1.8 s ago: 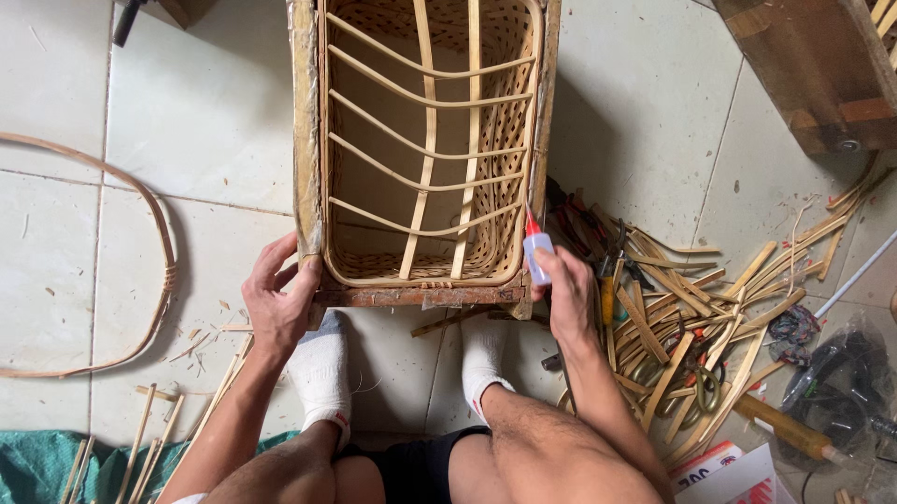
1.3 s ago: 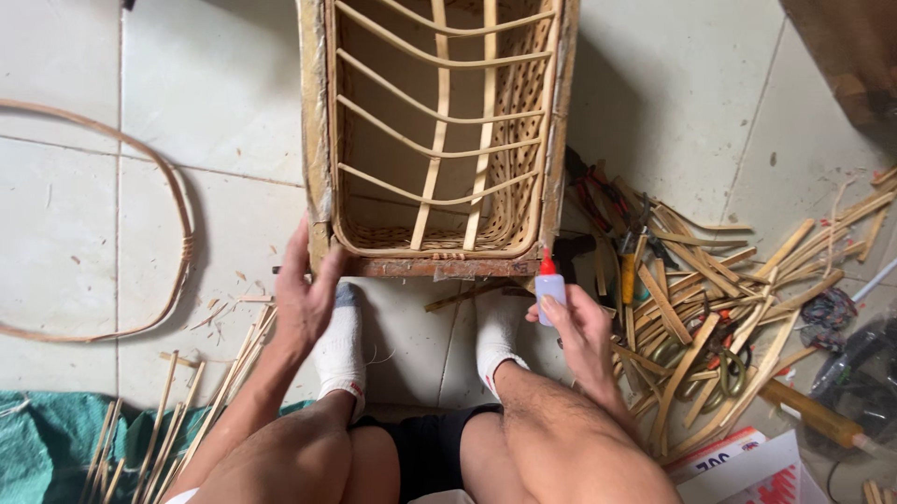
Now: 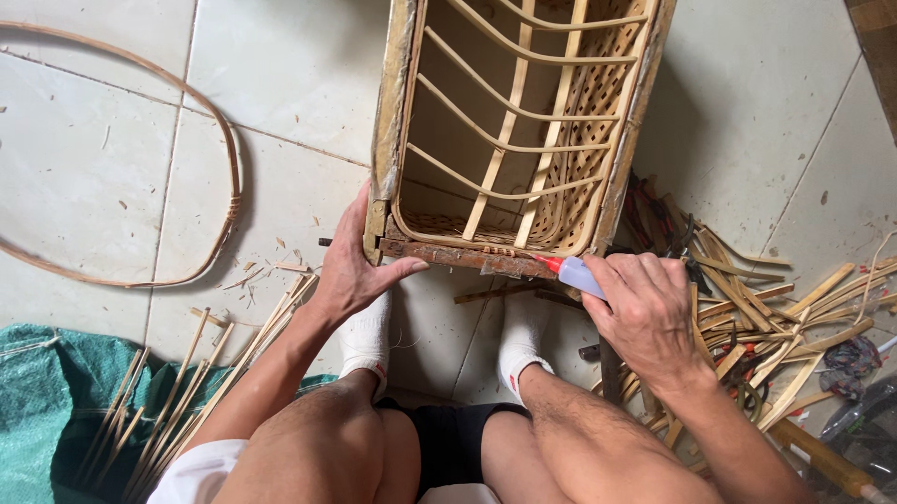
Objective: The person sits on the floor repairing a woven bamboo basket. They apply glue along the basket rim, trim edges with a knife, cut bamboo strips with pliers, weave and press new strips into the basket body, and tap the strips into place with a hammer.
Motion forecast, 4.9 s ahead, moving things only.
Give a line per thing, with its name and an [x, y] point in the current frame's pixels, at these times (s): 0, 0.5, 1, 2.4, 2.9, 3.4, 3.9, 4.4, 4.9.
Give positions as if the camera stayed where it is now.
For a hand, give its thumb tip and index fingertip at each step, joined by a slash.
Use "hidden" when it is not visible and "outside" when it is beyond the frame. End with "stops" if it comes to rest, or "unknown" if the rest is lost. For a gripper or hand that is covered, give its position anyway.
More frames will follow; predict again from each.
small glue bottle with red nozzle: [577, 274] [558, 267] [533, 261] [470, 163] [447, 151] [449, 131] [458, 76] outside outside
left hand: [423, 269]/[367, 178] [433, 271]/[378, 178] [439, 271]/[381, 180] [414, 223]/[394, 176] [418, 226]/[398, 178] [420, 226]/[400, 179] [417, 230]/[398, 182] [410, 225]/[392, 184] [387, 231]/[376, 195]
right hand: [587, 293]/[588, 259] [570, 290]/[570, 249] [545, 285]/[545, 244] [494, 137]/[471, 125] [461, 134]/[437, 117] [461, 108]/[446, 90] [472, 44]/[455, 42] [616, 15]/outside outside

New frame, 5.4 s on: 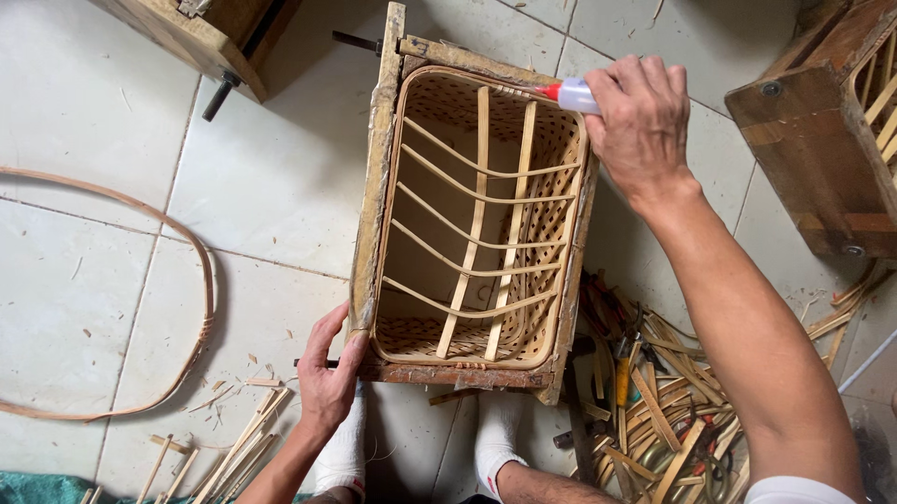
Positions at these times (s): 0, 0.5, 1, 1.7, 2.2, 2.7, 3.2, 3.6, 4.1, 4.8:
small glue bottle with red nozzle: [576, 95] [626, 146] [589, 249] [577, 326] [562, 385] [567, 395] [549, 397] [529, 392] [499, 389] [587, 329]
left hand: [360, 338]/[350, 302] [350, 337]/[339, 304] [344, 336]/[336, 303] [350, 332]/[342, 300] [347, 326]/[339, 296] [350, 319]/[341, 289] [353, 320]/[345, 289] [360, 319]/[351, 288] [360, 315]/[351, 286] [350, 312]/[347, 284]
right hand: [592, 103]/[596, 90] [609, 171]/[626, 166] [585, 250]/[569, 263] [582, 325]/[563, 335] [552, 396]/[553, 376] [569, 397]/[574, 362] [561, 397]/[561, 365] [547, 391]/[543, 358] [524, 384]/[518, 348] [589, 313]/[588, 276]

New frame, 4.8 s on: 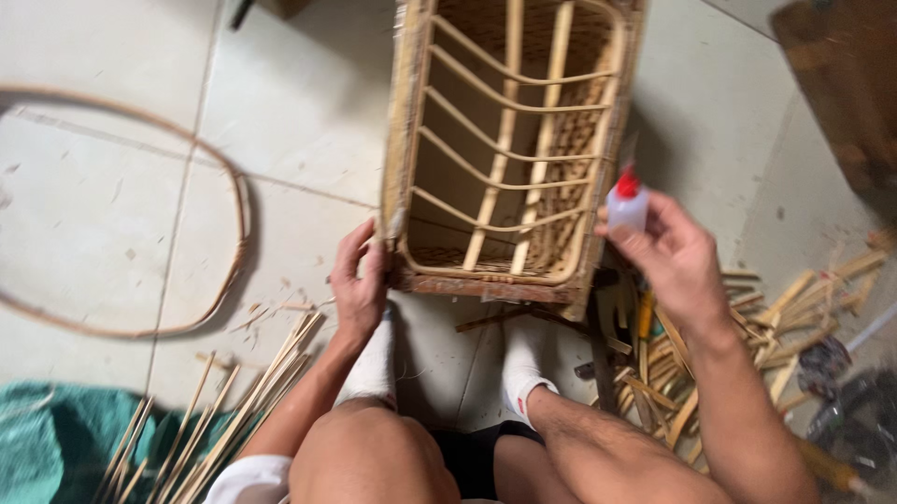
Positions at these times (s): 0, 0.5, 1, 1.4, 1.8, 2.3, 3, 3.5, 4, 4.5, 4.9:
woven bamboo basket in wooden mold: [507, 137] [507, 137] [507, 137] [511, 139] [507, 160] [555, 114] [534, 113] [519, 129] [519, 129] [519, 129] [514, 118]
small glue bottle with red nozzle: [626, 207] [869, 112] [715, 178] [668, 193] stops
short dark bamboo scrap: [491, 319] [491, 319] [491, 319] [491, 319] [491, 319] [491, 319] [491, 319] [491, 319] [555, 331] stops
left hand: [375, 246]/[371, 220] [351, 237]/[356, 219] [308, 98]/[326, 116] outside/[396, 7] outside outside [377, 213]/[372, 206] [391, 283]/[379, 265] [301, 293]/[296, 278] [435, 241]/[435, 175] [483, 240]/[472, 205]
right hand: [617, 233]/[616, 200] [789, 144]/[739, 92] [679, 171]/[699, 167] [650, 217]/[678, 207] [610, 94]/[590, 104] [736, 78]/[683, 86] [536, 265]/[533, 269] [485, 312]/[510, 278] [507, 334]/[513, 342] [594, 332]/[604, 332] [679, 367]/[689, 364]

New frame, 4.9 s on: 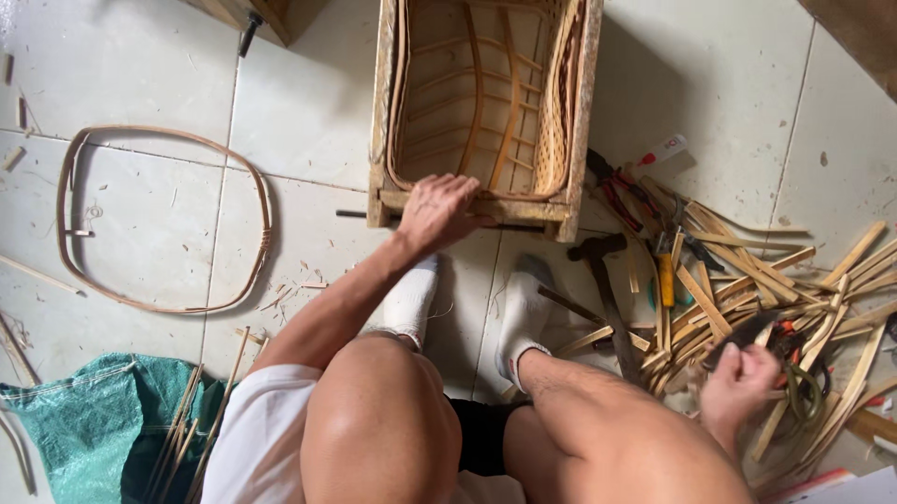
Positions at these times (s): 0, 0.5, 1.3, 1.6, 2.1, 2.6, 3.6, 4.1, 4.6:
woven bamboo basket in wooden mold: [484, 91] [489, 115] stops
knife with long wooden handle: [736, 357] [605, 290] [606, 288] [630, 282] [528, 316] [549, 297] [522, 317] [576, 169] [462, 70]
left hand: [489, 222]/[475, 190] [499, 267]/[501, 196] [520, 265]/[536, 234] [527, 261]/[547, 232] [405, 230]/[407, 207] [449, 224]/[415, 180] [456, 227]/[418, 180] [459, 222]/[430, 173] [449, 214]/[390, 165]
right hand: [731, 346]/[744, 343] [589, 293]/[584, 248] [596, 297]/[587, 253] [623, 291]/[612, 255] [477, 298]/[474, 256] [473, 275]/[482, 250] [473, 290]/[474, 246] [529, 188]/[505, 163] [462, 124]/[469, 100]

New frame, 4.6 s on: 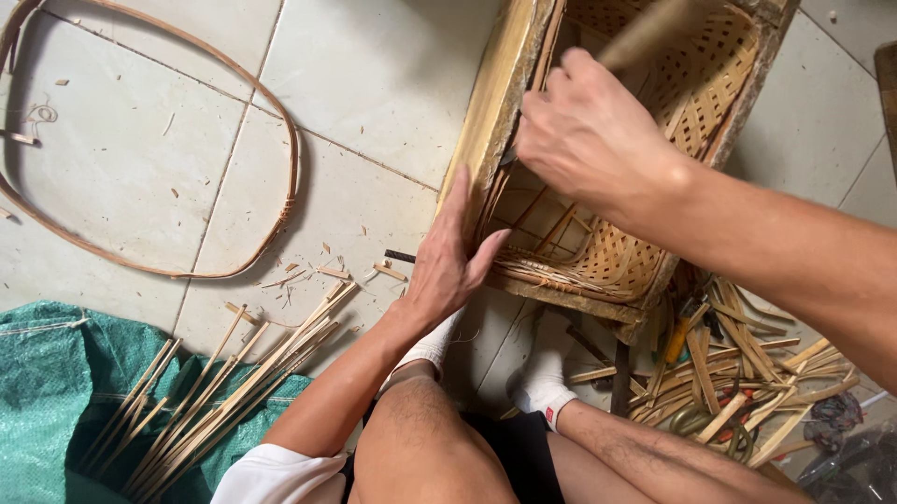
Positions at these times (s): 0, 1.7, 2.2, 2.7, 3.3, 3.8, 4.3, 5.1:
knife with long wooden handle: [582, 84] hidden hidden hidden [771, 55] [790, 65] [752, 191] [761, 180]
left hand: [504, 234]/[456, 163] [497, 136]/[462, 46] [485, 140]/[461, 51] [487, 132]/[453, 47] [622, 58]/outside [625, 54]/outside [645, 182]/[617, 145] [644, 206]/[634, 165]

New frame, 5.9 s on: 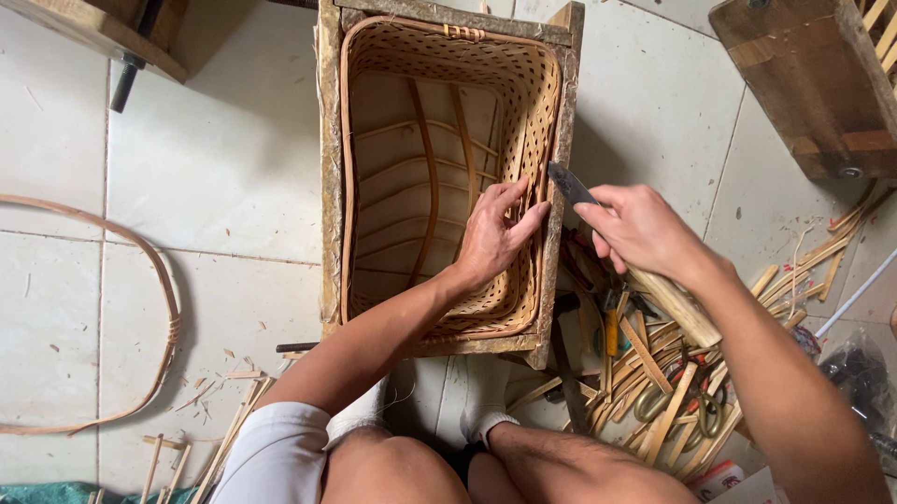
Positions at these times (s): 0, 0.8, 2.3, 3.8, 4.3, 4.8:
knife with long wooden handle: [628, 252] [596, 382] [609, 349] hidden hidden hidden
long thin bamboo strip: hidden hidden hidden [178, 474] [178, 474] [199, 452]
left hand: [543, 210]/[526, 175] [545, 216]/[523, 167] [536, 217]/[517, 165] [181, 499]/[171, 491] outside outside
right hand: [578, 211]/[579, 225] [574, 354]/[569, 364] [563, 293]/[579, 318] unknown

